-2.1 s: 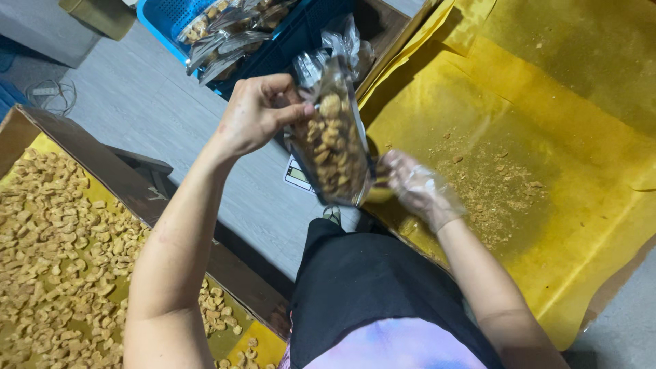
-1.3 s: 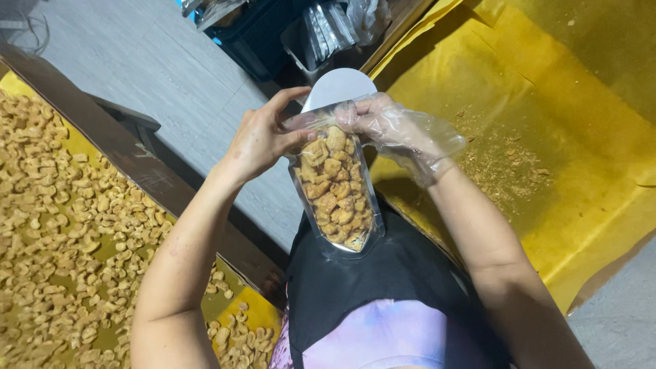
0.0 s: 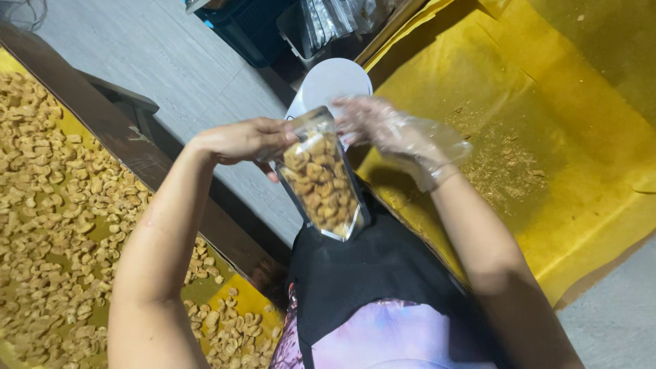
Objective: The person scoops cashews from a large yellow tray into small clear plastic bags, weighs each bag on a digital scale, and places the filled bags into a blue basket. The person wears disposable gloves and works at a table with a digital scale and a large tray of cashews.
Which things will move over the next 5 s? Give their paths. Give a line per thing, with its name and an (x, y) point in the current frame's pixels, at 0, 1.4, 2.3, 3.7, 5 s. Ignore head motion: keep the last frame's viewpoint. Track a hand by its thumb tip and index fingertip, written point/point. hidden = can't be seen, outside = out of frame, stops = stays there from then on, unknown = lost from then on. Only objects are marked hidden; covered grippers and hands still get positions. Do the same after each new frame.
clear plastic bag filled with cashews: (320, 176) outside hidden hidden hidden
pile of loose cashews: (56, 220) (56, 220) (150, 319) (197, 315) (202, 328)
left hand: (293, 135)/(308, 132) outside (172, 220)/(154, 227) (220, 270)/(217, 275) (158, 297)/(149, 306)
right hand: (348, 114)/(330, 109) (372, 83)/(367, 81) (231, 148)/(236, 155) (120, 175)/(121, 169) (18, 203)/(13, 195)

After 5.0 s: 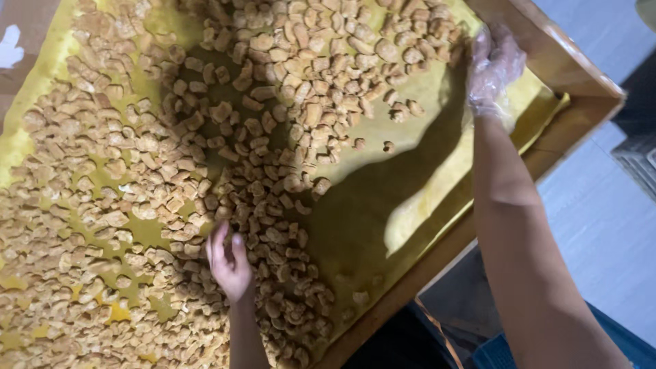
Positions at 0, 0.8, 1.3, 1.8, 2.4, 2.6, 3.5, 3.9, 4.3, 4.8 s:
pile of loose cashews: (195, 184) (236, 55) (264, 9) outside outside outside (215, 88) (208, 136) (219, 137) (213, 131)
left hand: (234, 234)/(224, 218) (320, 51)/(313, 33) (309, 26)/(301, 8) (299, 43)/(300, 30) (273, 78)/(266, 65) (273, 83)/(265, 69) (239, 163)/(219, 156) (270, 182)/(254, 171) (275, 189)/(267, 183) (239, 169)/(228, 159)
right hand: (472, 29)/(490, 19) outside (333, 73)/(324, 57) unknown

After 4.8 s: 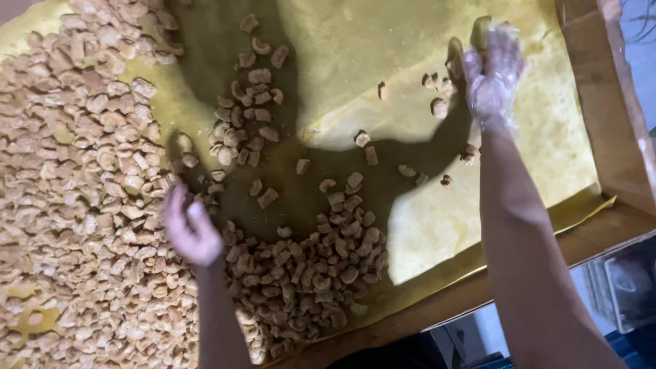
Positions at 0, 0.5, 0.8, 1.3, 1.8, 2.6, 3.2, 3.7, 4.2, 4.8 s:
pile of loose cashews: (138, 215) (152, 202) (148, 213) (206, 182) (194, 180) (204, 182) (201, 167) (188, 160) (182, 160) (162, 186)
left hand: (194, 203)/(182, 189) (232, 160)/(228, 145) (224, 174)/(215, 153) (260, 189)/(257, 168) (256, 191)/(259, 167) (274, 206)/(275, 180) (261, 188)/(260, 163) (261, 162)/(258, 138) (268, 167)/(272, 149) (256, 145)/(258, 122)
right hand: (450, 63)/(469, 38) (311, 186)/(309, 180) (435, 128)/(441, 109) (302, 212)/(320, 185) (439, 196)/(453, 191) (480, 176)/(491, 163) (393, 158)/(408, 133) (325, 155)/(309, 148) (412, 45)/(422, 15) (241, 219)/(230, 195)

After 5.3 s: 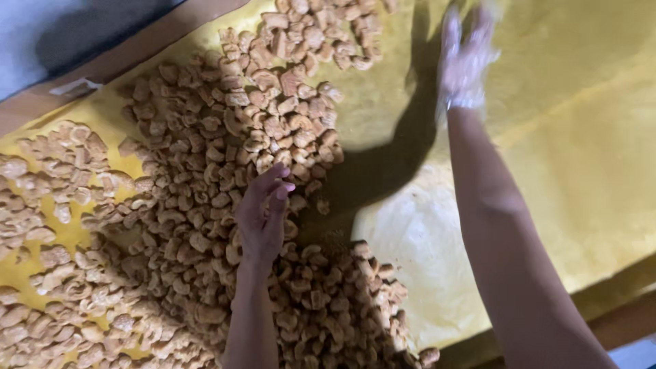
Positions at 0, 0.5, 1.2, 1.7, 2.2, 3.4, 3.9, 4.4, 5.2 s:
pile of loose cashews: (200, 225) (185, 244) (197, 254) (216, 237) (216, 229) (213, 245) (206, 238) (211, 255) (261, 242)
left hand: (280, 188)/(279, 166) (253, 169)/(250, 150) (239, 184)/(245, 159) (246, 202)/(252, 176) (254, 194)/(262, 170) (211, 189)/(218, 163) (211, 218)/(220, 195) (281, 198)/(288, 175) (343, 223)/(351, 200)

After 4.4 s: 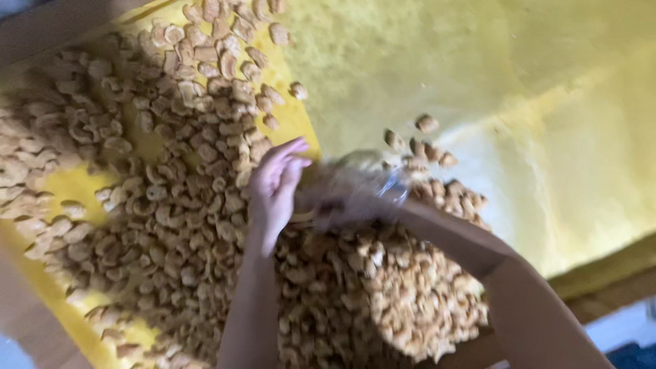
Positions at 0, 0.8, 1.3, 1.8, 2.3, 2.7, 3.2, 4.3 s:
pile of loose cashews: (231, 225) (312, 230) (332, 244) (416, 315) stops
left hand: (297, 164)/(300, 143) (357, 185)/(361, 164) (383, 225)/(385, 211) (479, 326)/(483, 303) outside outside outside outside
right hand: (322, 223)/(303, 199) (364, 226)/(357, 198) (343, 312)/(336, 286) (444, 351)/(470, 321) outside outside outside outside

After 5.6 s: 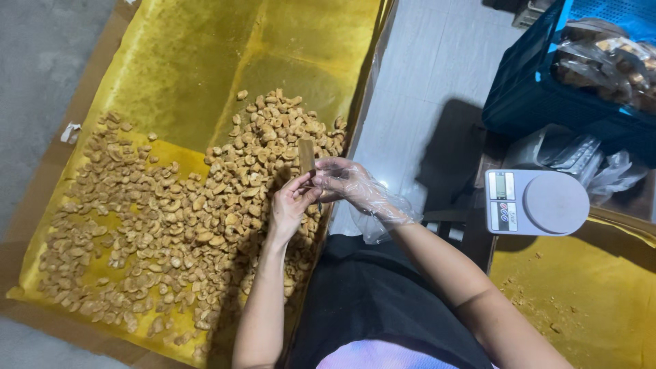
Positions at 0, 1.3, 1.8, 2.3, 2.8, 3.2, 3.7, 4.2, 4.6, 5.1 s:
empty clear plastic bag: (308, 164) (300, 171) (302, 168) (305, 169) (302, 173) (300, 176) (280, 173) (279, 180) (278, 174) (274, 184)
left hand: (318, 189)/(312, 172) (308, 195)/(304, 178) (309, 192)/(307, 178) (310, 192)/(306, 177) (305, 190)/(304, 178) (295, 184)/(296, 180) (290, 187)/(288, 182) (291, 202)/(282, 189) (288, 203)/(275, 187) (287, 201)/(277, 186)
right hand: (320, 179)/(316, 166) (315, 184)/(310, 169) (317, 181)/(309, 172) (316, 185)/(311, 170) (314, 188)/(309, 168) (308, 192)/(305, 169) (298, 183)/(293, 178) (288, 191)/(285, 189) (284, 193)/(280, 187) (286, 190)/(280, 182)

